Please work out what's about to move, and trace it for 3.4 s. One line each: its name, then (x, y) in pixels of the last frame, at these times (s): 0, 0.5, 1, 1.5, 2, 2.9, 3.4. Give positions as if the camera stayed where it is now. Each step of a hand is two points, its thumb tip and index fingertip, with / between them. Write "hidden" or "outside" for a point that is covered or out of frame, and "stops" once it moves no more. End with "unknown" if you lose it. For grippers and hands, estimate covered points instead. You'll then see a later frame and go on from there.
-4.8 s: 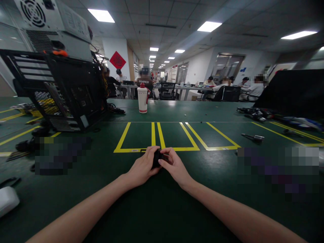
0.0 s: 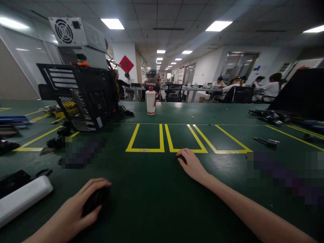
black plastic clamp holder: (96, 200) (159, 148) (163, 152) stops
small black screw knob: (182, 158) (166, 148) stops
left hand: (101, 202)/(109, 183) (163, 154)/(163, 141) (167, 157)/(167, 144) (167, 160)/(167, 143) stops
right hand: (181, 159)/(177, 156) (167, 144)/(165, 146) (166, 148)/(166, 145) (167, 155)/(166, 148) (167, 151)/(165, 147) (166, 152)/(165, 147) (167, 153)/(167, 149)

